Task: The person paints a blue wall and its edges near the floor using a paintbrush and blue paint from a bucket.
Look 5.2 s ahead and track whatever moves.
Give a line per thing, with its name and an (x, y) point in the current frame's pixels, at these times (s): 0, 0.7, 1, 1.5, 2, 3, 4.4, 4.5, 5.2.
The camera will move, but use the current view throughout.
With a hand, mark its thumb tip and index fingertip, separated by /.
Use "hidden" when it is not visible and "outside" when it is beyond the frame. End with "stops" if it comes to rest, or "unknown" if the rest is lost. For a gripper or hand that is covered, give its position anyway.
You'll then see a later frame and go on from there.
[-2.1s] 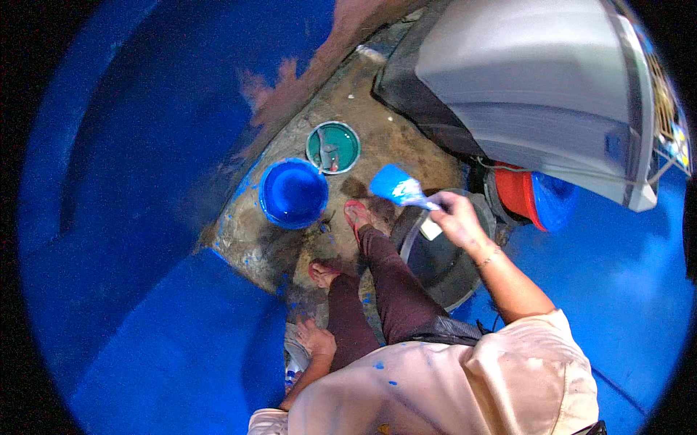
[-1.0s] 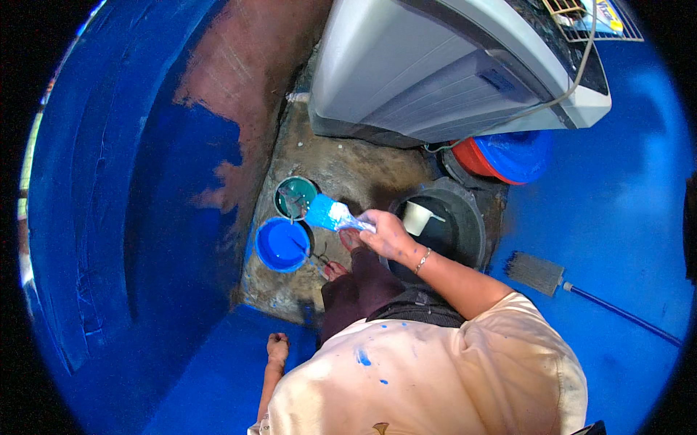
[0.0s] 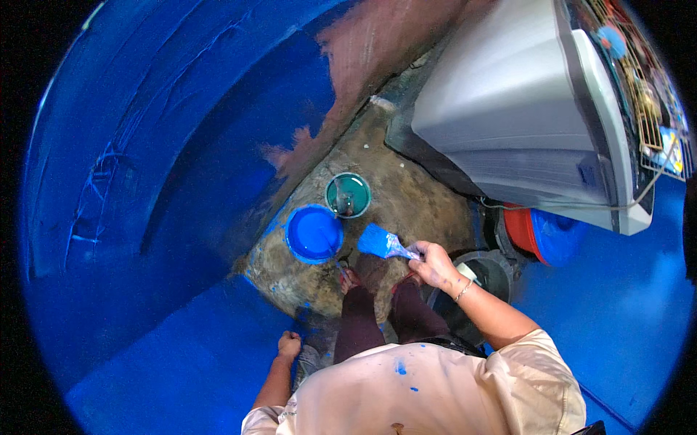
blue paintbrush: (387, 245) (442, 235) (442, 262) (392, 197) (354, 209) (317, 228) (334, 189) (343, 163) (365, 82)
left hand: (296, 336)/(296, 337) (340, 338)/(333, 337) (330, 346)/(329, 344) (336, 335)/(331, 336) (371, 309)/(363, 309) (390, 328)/(377, 332) (364, 319)/(349, 319) (362, 320)/(347, 320) (353, 323)/(340, 322)
right hand: (411, 264)/(411, 257) (447, 262)/(453, 259) (443, 286)/(448, 281) (401, 208)/(413, 206) (368, 215)/(370, 213) (324, 230)/(319, 228) (360, 180)/(356, 178) (365, 165)/(361, 163) (372, 94)/(375, 100)

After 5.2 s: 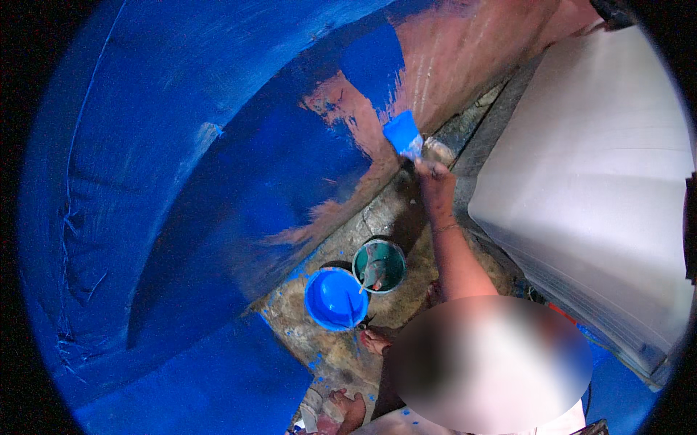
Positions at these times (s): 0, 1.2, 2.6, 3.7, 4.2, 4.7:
blue paintbrush: (408, 140) (383, 149) (395, 176) (440, 72) (441, 123) (403, 81)
left hand: (355, 397)/(343, 393) (351, 400)/(338, 398) (314, 397)/(302, 398) (332, 338)/(329, 334) (367, 354)/(365, 348) (335, 382)/(332, 383)
right hand: (416, 162)/(421, 168) (402, 163)/(416, 166) (398, 187)/(411, 194) (461, 99)/(472, 109) (452, 139)/(461, 145) (428, 108)/(434, 115)

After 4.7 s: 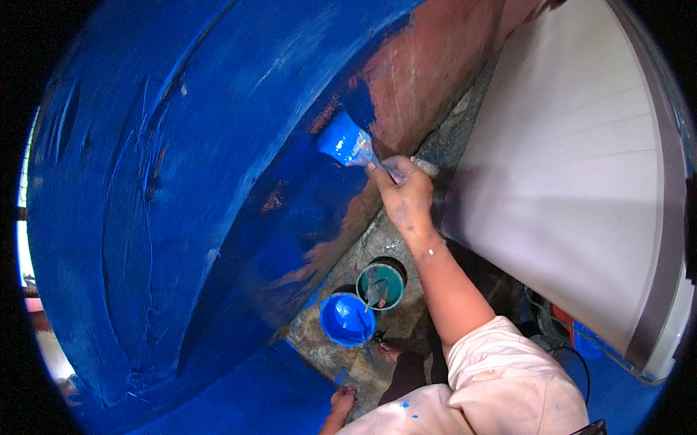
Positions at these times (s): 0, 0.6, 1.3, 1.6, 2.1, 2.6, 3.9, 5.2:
blue paintbrush: (353, 146) (367, 124) (410, 66) (422, 135) (398, 120) (415, 74) (396, 162) (312, 206)
left hand: (354, 389)/(352, 391) (359, 391)/(357, 392) (358, 389)/(357, 390) (356, 389)/(356, 392) (364, 388)/(362, 390) (365, 393)/(364, 395) (368, 401)/(365, 403) (370, 402)/(367, 401)
right hand: (376, 168)/(386, 167) (391, 164)/(384, 140) (431, 101)/(432, 89) (434, 154)/(437, 143) (413, 145)/(412, 133) (443, 106)/(446, 88) (414, 187)/(416, 173) (339, 239)/(325, 223)

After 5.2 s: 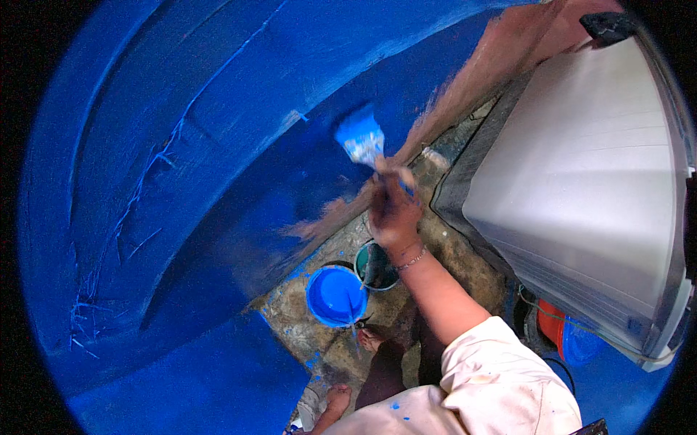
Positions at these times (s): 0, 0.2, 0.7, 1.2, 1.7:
blue paintbrush: (365, 144) (382, 173) (362, 225) (331, 159) (272, 211)
left hand: (349, 391)/(345, 390) (347, 392)/(346, 391) (374, 388)/(362, 384) (377, 386)/(361, 383) (387, 386)/(368, 382)
right hand: (383, 186)/(377, 163) (398, 208)/(398, 188) (378, 241)/(372, 226) (353, 202)/(353, 186) (303, 249)/(292, 239)

